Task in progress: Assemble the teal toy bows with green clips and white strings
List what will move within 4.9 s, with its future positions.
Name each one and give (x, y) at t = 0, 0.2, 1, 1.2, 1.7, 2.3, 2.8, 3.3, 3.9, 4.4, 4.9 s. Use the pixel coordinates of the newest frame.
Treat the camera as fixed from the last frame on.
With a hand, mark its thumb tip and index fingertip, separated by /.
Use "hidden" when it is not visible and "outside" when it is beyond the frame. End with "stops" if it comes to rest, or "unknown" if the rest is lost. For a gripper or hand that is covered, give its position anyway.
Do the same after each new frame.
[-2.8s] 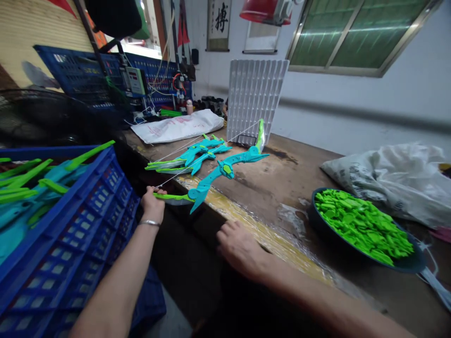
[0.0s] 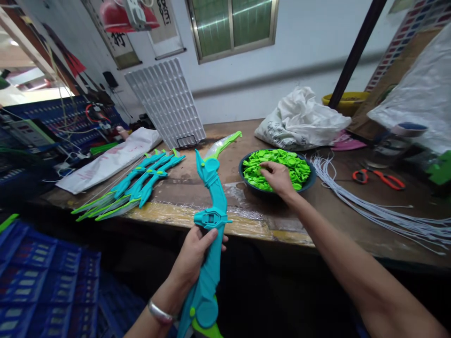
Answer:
teal toy bow with green tips: (214, 220) (225, 217) (230, 235) (225, 236) (217, 236) (219, 241) (222, 251) (196, 217) (193, 208) (210, 226) (209, 228)
small green clip: (263, 167) (246, 199) (231, 237) (225, 240) (215, 242) (219, 245) (215, 256) (186, 216) hidden hidden hidden
small green clip: hidden hidden hidden hidden hidden hidden hidden hidden (271, 163) (211, 233) (208, 232)
left hand: (221, 227)/(218, 226) (230, 221)/(227, 221) (231, 242)/(235, 233) (226, 246)/(230, 237) (219, 247)/(224, 235) (217, 246)/(227, 240) (216, 260)/(227, 251) (185, 217)/(189, 207) (176, 215)/(198, 203) (211, 235)/(215, 224) (210, 241)/(215, 225)
right hand: (260, 171)/(256, 168) (249, 198)/(248, 195) (236, 237)/(237, 238) (230, 240)/(233, 243) (219, 238)/(219, 242) (215, 243)/(226, 218) (219, 253)/(232, 240) (260, 180)/(261, 184) (265, 163)/(265, 166) (218, 240)/(215, 238) (218, 241)/(211, 235)

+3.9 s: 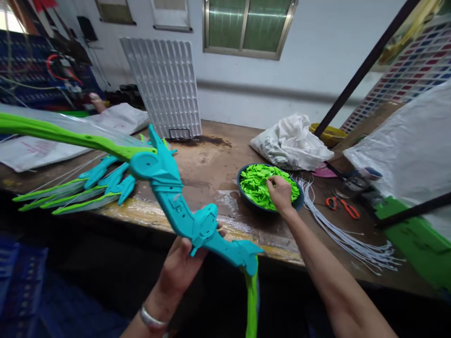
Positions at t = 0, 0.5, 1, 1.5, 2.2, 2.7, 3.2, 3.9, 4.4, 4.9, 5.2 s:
teal toy bow with green tips: (203, 225) (215, 244) (214, 247) (214, 249) (218, 258) (217, 262) (221, 253) (215, 268) (211, 278) (228, 303) (220, 330)
small green clip: (271, 181) (216, 252) (215, 253) (217, 255) (220, 266) (220, 268) (222, 255) hidden hidden hidden hidden
white string: hidden hidden hidden hidden hidden hidden hidden hidden (332, 233) (244, 279) (264, 266)
left hand: (186, 234)/(206, 220) (216, 255)/(219, 241) (215, 261)/(220, 244) (218, 258)/(219, 239) (220, 272)/(222, 249) (222, 273)/(224, 253) (221, 260)/(225, 246) unknown
right hand: (266, 180)/(264, 183) (225, 263)/(219, 257) (227, 264)/(217, 255) (220, 260)/(216, 246) (219, 273)/(221, 235) (219, 267)/(219, 248) (221, 258)/(223, 238) (324, 234)/(330, 231) (323, 232)/(329, 231) (244, 307)/(247, 313) (259, 283)/(244, 282)

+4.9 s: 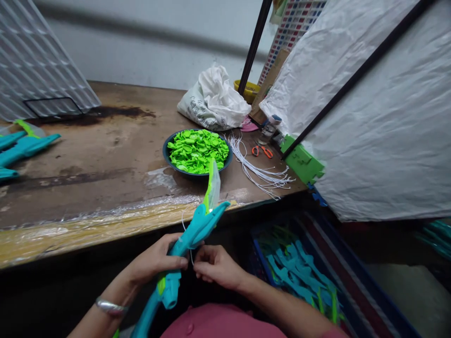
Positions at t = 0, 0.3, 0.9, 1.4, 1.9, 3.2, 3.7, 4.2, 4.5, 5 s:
teal toy bow with green tips: (171, 277) (166, 305) (158, 325) (169, 291) (173, 289) (185, 286) (178, 290) (170, 296) (146, 319) outside
white string: (189, 246) (204, 225) (216, 212) (225, 202) (225, 200) (213, 196) (217, 205) (221, 214) (209, 256) hidden
left hand: (189, 264)/(197, 249) (186, 295)/(193, 276) (175, 311)/(185, 283) (168, 301)/(171, 280) (167, 300)/(170, 280) (171, 301)/(178, 285) outside outside/(17, 321) outside/(7, 320) unknown
right hand: (190, 269)/(197, 270) (199, 242)/(189, 248) (214, 212)/(213, 208) (231, 206)/(227, 204) (232, 201)/(228, 206) (220, 200)/(221, 202) unknown

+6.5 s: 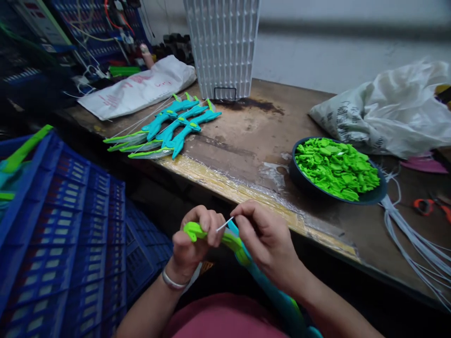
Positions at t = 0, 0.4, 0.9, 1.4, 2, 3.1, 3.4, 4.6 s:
teal toy bow with green tips: (282, 300) (194, 242) (196, 243) (199, 239) (201, 237) (204, 226) (210, 257) (257, 286)
white string: (225, 224) (206, 239) (207, 245) (208, 241) (209, 238) (199, 235) (222, 243) (320, 278)
left hand: (171, 241)/(205, 236) (169, 255)/(202, 242) (173, 254)/(205, 245) (179, 242)/(206, 240) (182, 240)/(209, 236) (200, 224)/(213, 230) (211, 223)/(217, 220) (232, 213)/(231, 221)
right hand: (239, 219)/(233, 222) (221, 239)/(212, 240) (221, 245)/(210, 244) (222, 239)/(213, 241) (220, 236)/(214, 243) (214, 237)/(203, 227) (213, 227)/(209, 218) (243, 223)/(238, 225)

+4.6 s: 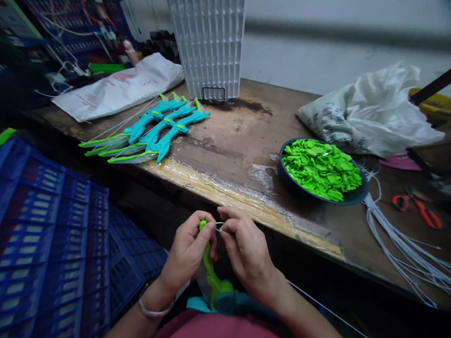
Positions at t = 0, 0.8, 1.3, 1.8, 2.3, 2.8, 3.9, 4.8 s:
teal toy bow with green tips: (240, 303) (242, 305) (246, 308) (246, 307) (246, 307) (246, 305) (247, 310) (243, 299)
white string: (303, 292) (303, 289) (334, 314) (336, 316) (322, 308) (313, 298) (334, 317) (297, 287)
left hand: (215, 223)/(215, 230) (213, 227)/(214, 236) (219, 227)/(217, 239) (218, 227)/(217, 236) (218, 229)/(214, 239) (219, 224)/(212, 239) (218, 227)/(212, 245) (219, 214)/(216, 220)
right hand: (226, 234)/(220, 237) (215, 233)/(223, 240) (228, 235)/(219, 238) (223, 229)/(222, 236) (225, 234)/(221, 240) (233, 233)/(228, 240) (235, 242)/(234, 250) (230, 290)/(235, 273)

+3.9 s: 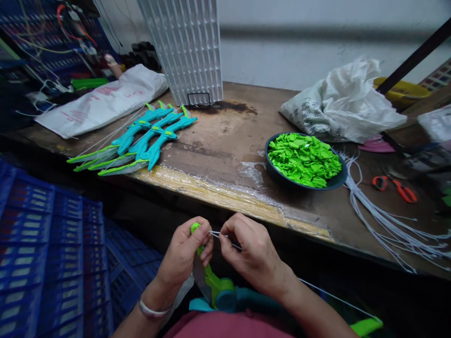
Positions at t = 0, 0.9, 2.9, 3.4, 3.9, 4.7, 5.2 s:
teal toy bow with green tips: (248, 300) (244, 292) (165, 137) stops
teal toy bow with green tips: hidden hidden hidden hidden (138, 165) (219, 205) (242, 224)
white string: (314, 286) (286, 268) hidden hidden hidden hidden hidden
left hand: (208, 223)/(205, 240) (210, 210)/(208, 218) unknown
right hand: (225, 234)/(224, 241) (228, 282)/(231, 266) unknown

